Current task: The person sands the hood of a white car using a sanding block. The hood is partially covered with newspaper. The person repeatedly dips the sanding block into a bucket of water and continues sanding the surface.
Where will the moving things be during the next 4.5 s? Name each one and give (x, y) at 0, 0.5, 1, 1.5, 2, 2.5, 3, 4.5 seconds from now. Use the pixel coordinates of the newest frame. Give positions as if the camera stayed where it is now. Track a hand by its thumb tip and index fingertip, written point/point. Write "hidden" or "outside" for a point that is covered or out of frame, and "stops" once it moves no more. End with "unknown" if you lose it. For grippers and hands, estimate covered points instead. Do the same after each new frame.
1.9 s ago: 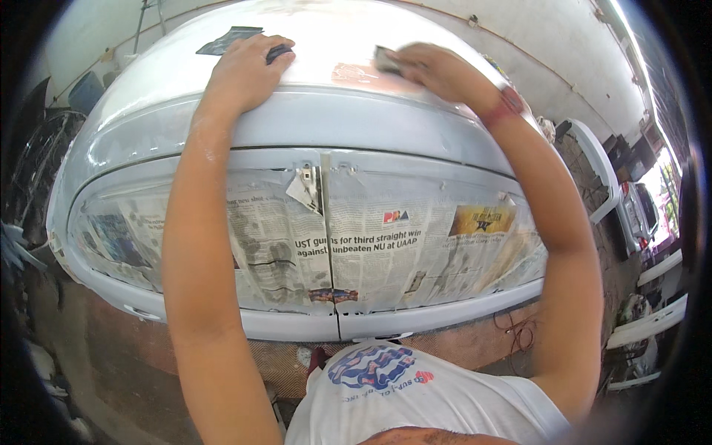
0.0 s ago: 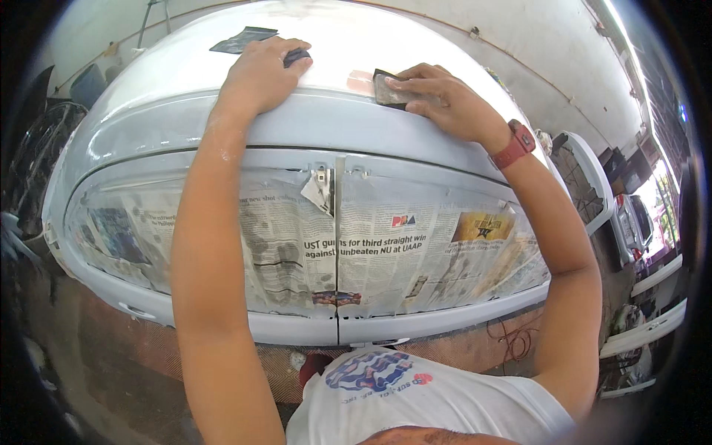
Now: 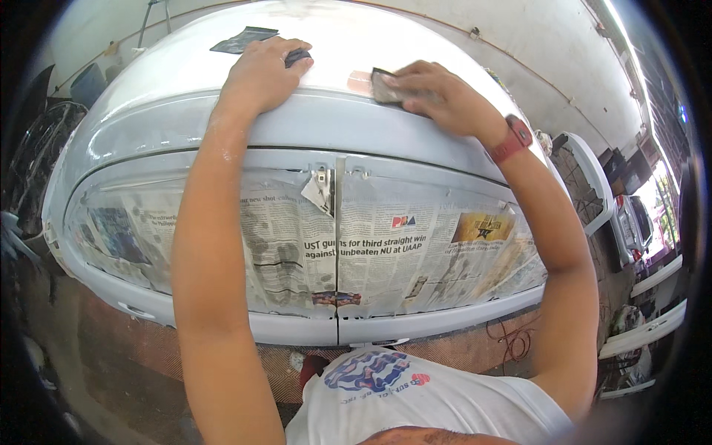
sanding block wrapped in sandpaper: (389, 88) (393, 60) (401, 62) (412, 62) (392, 55) (343, 73) (338, 73) (322, 59)
small dark blue sponge: (297, 57) (299, 52) (294, 54) (299, 51) (306, 51) (273, 55) (274, 55) (272, 44)
left hand: (303, 61)/(299, 46) (310, 56)/(306, 42) (307, 56)/(303, 41) (312, 55)/(308, 41) (320, 56)/(314, 42) (286, 57)/(283, 42) (286, 54)/(285, 43) (287, 44)/(279, 38)
right hand: (392, 91)/(379, 73) (405, 71)/(389, 57) (413, 73)/(402, 59) (418, 73)/(410, 61) (407, 66)/(396, 53) (350, 90)/(342, 78) (350, 88)/(342, 76) (330, 72)/(325, 57)

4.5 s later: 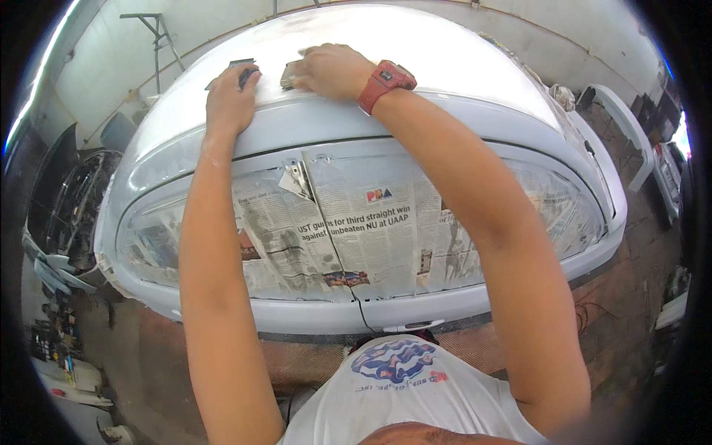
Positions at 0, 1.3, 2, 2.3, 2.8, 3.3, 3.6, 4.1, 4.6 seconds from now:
sanding block wrapped in sandpaper: (290, 77) (327, 70) (327, 67) (312, 76) (360, 67) (353, 74) (380, 70) (391, 70) (336, 74)
small dark blue sponge: (247, 77) (466, 64) (471, 67) (485, 70) stops
left hand: (257, 74)/(252, 70) (307, 78)/(318, 56) (318, 79)/(324, 59) (300, 86)/(317, 72) (345, 80)/(357, 68) (334, 84)/(348, 71) (366, 80)/(380, 67) (378, 79)/(389, 67) (317, 82)/(332, 70)
right hand: (298, 86)/(294, 74) (446, 65)/(467, 61) (452, 68)/(474, 60) (467, 71)/(487, 63) stops

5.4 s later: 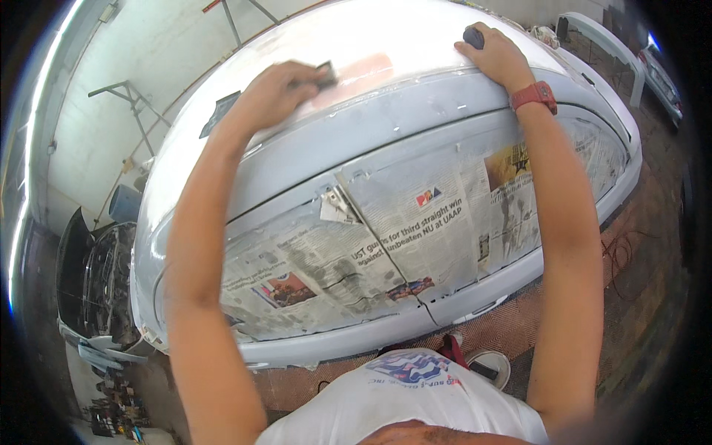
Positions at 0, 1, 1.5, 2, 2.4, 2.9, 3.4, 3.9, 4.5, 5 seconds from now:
sanding block wrapped in sandpaper: (320, 77) (340, 72) (334, 59) (361, 52) (358, 67) (365, 80) (364, 74) (364, 57) (367, 66) (323, 86)
small dark blue sponge: (473, 37) (342, 8) (483, 37) (488, 37) (491, 36) (492, 37) (484, 37) (482, 37) (496, 38) (487, 38)
left hand: (307, 92)/(319, 74) (336, 88)/(340, 76) (326, 72)/(330, 57) (352, 61)/(356, 48) (352, 78)/(356, 64) (363, 89)/(365, 71) (368, 85)/(369, 69) (360, 67)/(365, 53) (360, 77)/(370, 62) (319, 97)/(328, 79)
right hand: (457, 41)/(471, 26) (322, 33)/(339, 18) (465, 40)/(488, 32) (471, 42)/(491, 33) (474, 42)/(495, 32) (477, 42)/(497, 33) (471, 43)/(492, 34) (466, 42)/(486, 33) (482, 43)/(502, 34) (473, 42)/(493, 35)

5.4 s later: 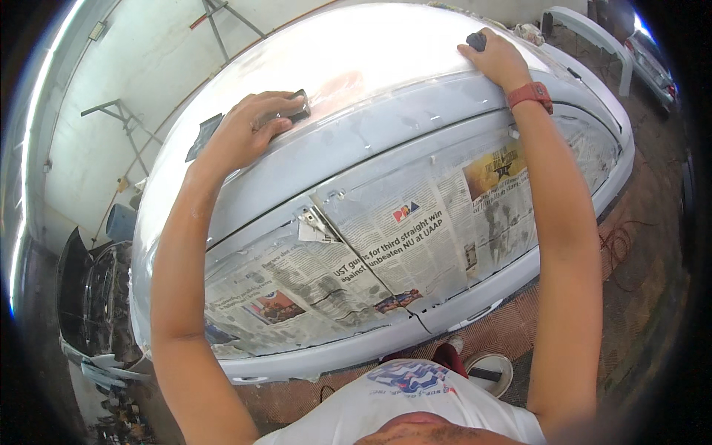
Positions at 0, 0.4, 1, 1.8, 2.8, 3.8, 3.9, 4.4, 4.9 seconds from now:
sanding block wrapped in sandpaper: (294, 107) (279, 117) (294, 88) (340, 69) (354, 84) (351, 71) (361, 61) (340, 78) (288, 116)
left hand: (291, 117)/(300, 98) (280, 125)/(289, 106) (287, 103)/(294, 88) (335, 78)/(338, 65) (343, 94)/(348, 80) (343, 81)/(349, 69) (348, 75)/(354, 63) (321, 93)/(330, 77) (282, 124)/(294, 104)

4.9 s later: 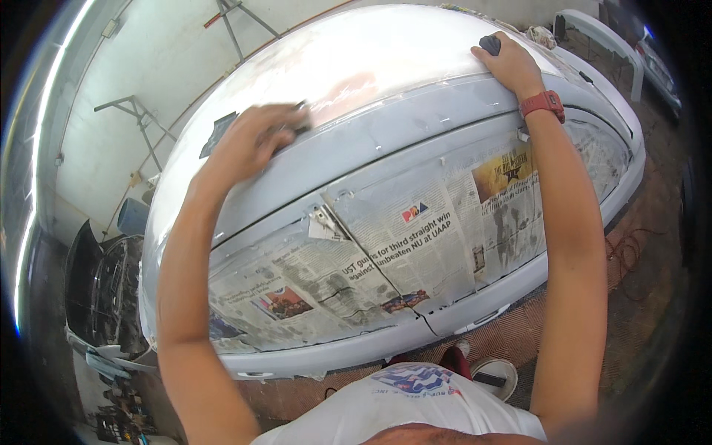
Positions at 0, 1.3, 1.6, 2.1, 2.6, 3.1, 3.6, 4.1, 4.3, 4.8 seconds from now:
sanding block wrapped in sandpaper: (296, 120) (352, 81) (360, 65) (365, 77) (325, 90) (336, 89) (337, 84) (303, 111) (302, 117) (334, 104)
small dark blue sponge: (489, 44) (473, 49) (475, 46) (493, 31) (310, 38) (231, 138) (232, 135) (234, 135) (226, 144) (230, 138)
left hand: (291, 129)/(302, 109) (345, 93)/(353, 77) (357, 75)/(361, 63) (369, 56)/(351, 40) (326, 39)/(300, 40) (241, 133)/(228, 127) (245, 130)/(230, 124) (246, 133)/(230, 128) (241, 140)/(225, 134) (243, 136)/(228, 129)
right hand: (470, 49)/(490, 38) (460, 53)/(477, 43) (461, 51)/(476, 42) (475, 23)/(484, 21) (328, 77)/(323, 77) (337, 91)/(322, 79) (340, 99)/(329, 74) (325, 109)/(313, 102) (324, 114)/(311, 109) (348, 108)/(332, 101)

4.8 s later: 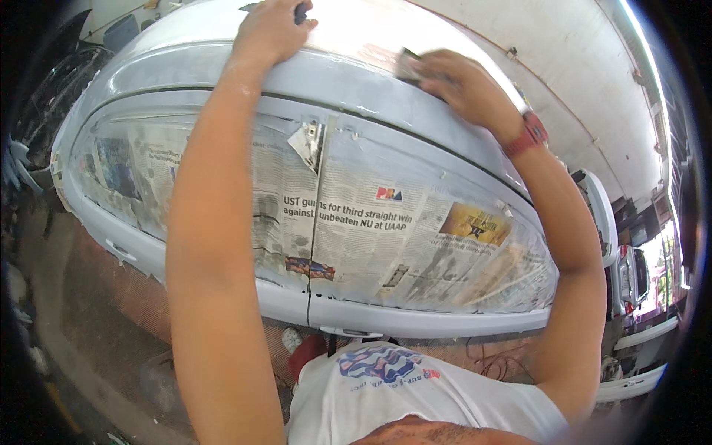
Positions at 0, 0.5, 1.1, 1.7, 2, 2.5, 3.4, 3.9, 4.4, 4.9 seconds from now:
sanding block wrapped in sandpaper: (411, 67) (425, 71) (350, 36) (396, 61) (379, 37) (409, 47) (422, 43) (391, 52) (392, 57) (371, 36)
right hand: (415, 80)/(407, 64) (435, 84)/(431, 68) (360, 49)/(357, 33) (403, 74)/(395, 56) (384, 49)/(383, 37) (415, 57)/(414, 46) (432, 55)/(428, 42) (405, 65)/(398, 50) (399, 69)/(391, 51) (379, 45)/(374, 33)

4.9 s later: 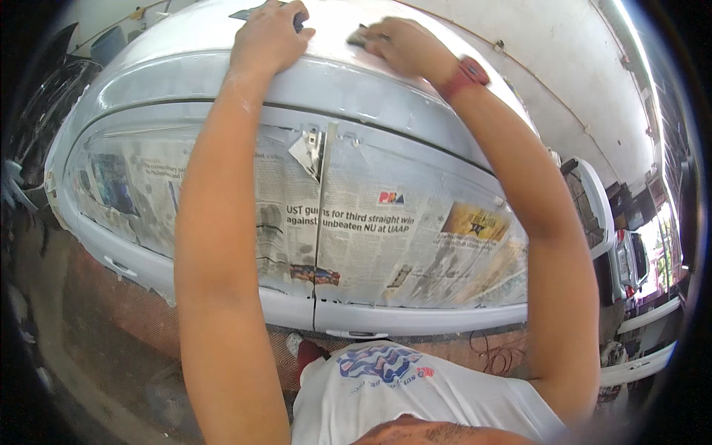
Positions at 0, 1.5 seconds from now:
sanding block wrapped in sandpaper: (360, 38) (376, 57)
right hand: (369, 46)/(363, 34) (385, 65)/(374, 49)

